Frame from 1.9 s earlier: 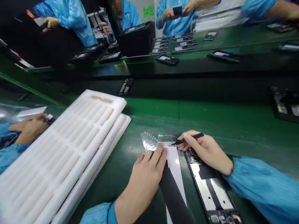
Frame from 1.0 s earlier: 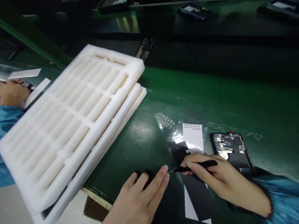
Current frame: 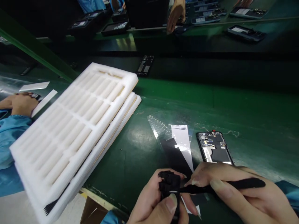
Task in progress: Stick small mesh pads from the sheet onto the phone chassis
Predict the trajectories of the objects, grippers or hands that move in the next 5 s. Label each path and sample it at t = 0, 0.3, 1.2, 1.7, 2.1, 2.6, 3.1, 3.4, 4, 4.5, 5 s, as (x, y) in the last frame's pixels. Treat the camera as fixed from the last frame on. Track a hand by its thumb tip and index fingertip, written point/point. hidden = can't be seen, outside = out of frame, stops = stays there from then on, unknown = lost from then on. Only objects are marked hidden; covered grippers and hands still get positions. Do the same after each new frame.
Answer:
black tweezers: (220, 186) (222, 185) (203, 121) (208, 123) (207, 124) (206, 126) (202, 124) (200, 122) (236, 121) (230, 130) (234, 133)
small black plastic module: (170, 187) (172, 187) (160, 133) (159, 133) (159, 133) (159, 133) (159, 132) (159, 132) (167, 132) (161, 129) (167, 132)
left hand: (177, 197)/(184, 179) (180, 199)/(187, 182) (159, 143)/(175, 132) (159, 144)/(176, 132) (160, 145)/(176, 132) (159, 146)/(176, 131) (158, 144)/(175, 131) (157, 144)/(174, 131) (162, 136)/(171, 124) (162, 131)/(164, 131) (170, 134)/(175, 128)
right hand: (210, 183)/(197, 190) (214, 184)/(200, 190) (199, 118)/(193, 126) (200, 122)/(193, 124) (200, 124)/(193, 124) (200, 125)/(191, 125) (199, 124)/(189, 121) (198, 121)/(188, 121) (227, 117)/(213, 130) (228, 128)/(213, 135) (228, 132)/(214, 131)

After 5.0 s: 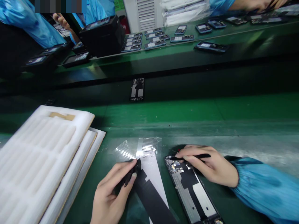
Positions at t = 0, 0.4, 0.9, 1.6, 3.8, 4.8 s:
black tweezers: (192, 157) (203, 144) (214, 146) (213, 145) (154, 159) (144, 193)
open phone chassis: (192, 189) (191, 187) (188, 185) (185, 182) (75, 109) (75, 109)
small black plastic module: (129, 175) (187, 204) (197, 215) (197, 221) hidden hidden
left hand: (134, 176)/(139, 165) outside/(204, 209) outside/(214, 220) outside/(212, 213) (114, 214)/(132, 183) (112, 210)/(121, 195)
right hand: (187, 156)/(176, 157) (201, 142)/(190, 144) (213, 144)/(202, 147) (207, 143)/(200, 147) (148, 140)/(150, 158) (140, 200)/(130, 184)

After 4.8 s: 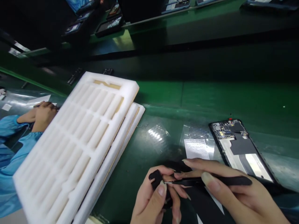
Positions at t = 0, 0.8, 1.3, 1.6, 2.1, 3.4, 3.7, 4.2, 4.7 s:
black tweezers: (208, 181) (205, 185) (233, 134) (231, 146) (212, 202) outside outside (261, 147) (228, 140)
small black plastic module: (159, 184) (166, 189) (161, 176) hidden hidden outside outside (183, 198) (173, 151)
left hand: (163, 183)/(171, 172) (164, 184)/(177, 176) (161, 176)/(173, 162) (159, 173)/(178, 155) unknown
right hand: (201, 185)/(185, 166) (195, 185)/(182, 171) (228, 127)/(221, 147) (222, 147)/(214, 151) (206, 203)/(194, 202) outside outside (245, 150)/(228, 161) (223, 139)/(212, 142)

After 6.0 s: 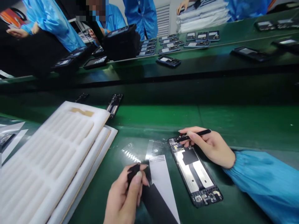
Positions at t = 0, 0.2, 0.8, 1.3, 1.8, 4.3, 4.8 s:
black tweezers: (192, 136) (192, 135) (195, 143) (219, 133) (219, 132) hidden hidden
open phone chassis: (193, 171) (193, 171) (193, 171) (190, 166) (189, 162) (137, 109) hidden
open phone chassis: hidden hidden hidden hidden hidden (221, 106) (186, 100)
small black plastic module: (135, 172) (138, 167) (140, 171) (202, 198) (199, 190) hidden hidden
left hand: (140, 175)/(145, 168) (142, 167)/(145, 167) (142, 171)/(148, 169) (197, 203)/(215, 191) (198, 200)/(212, 188) outside outside
right hand: (187, 133)/(186, 148) (186, 132)/(183, 146) (189, 142)/(180, 143) (223, 128)/(202, 132) (213, 128)/(206, 134) (136, 104)/(140, 101) (190, 70)/(189, 86)

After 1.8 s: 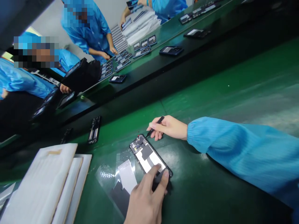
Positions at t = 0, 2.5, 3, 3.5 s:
black tweezers: (155, 126) hidden hidden (173, 147)
open phone chassis: (149, 159) (113, 127) hidden hidden
open phone chassis: hidden (162, 102) (136, 108) (162, 181)
left hand: (157, 189)/(166, 173) outside outside outside/(107, 207)
right hand: (146, 126)/(149, 131) (107, 125)/(110, 120) (120, 88)/(132, 96) (161, 151)/(166, 158)

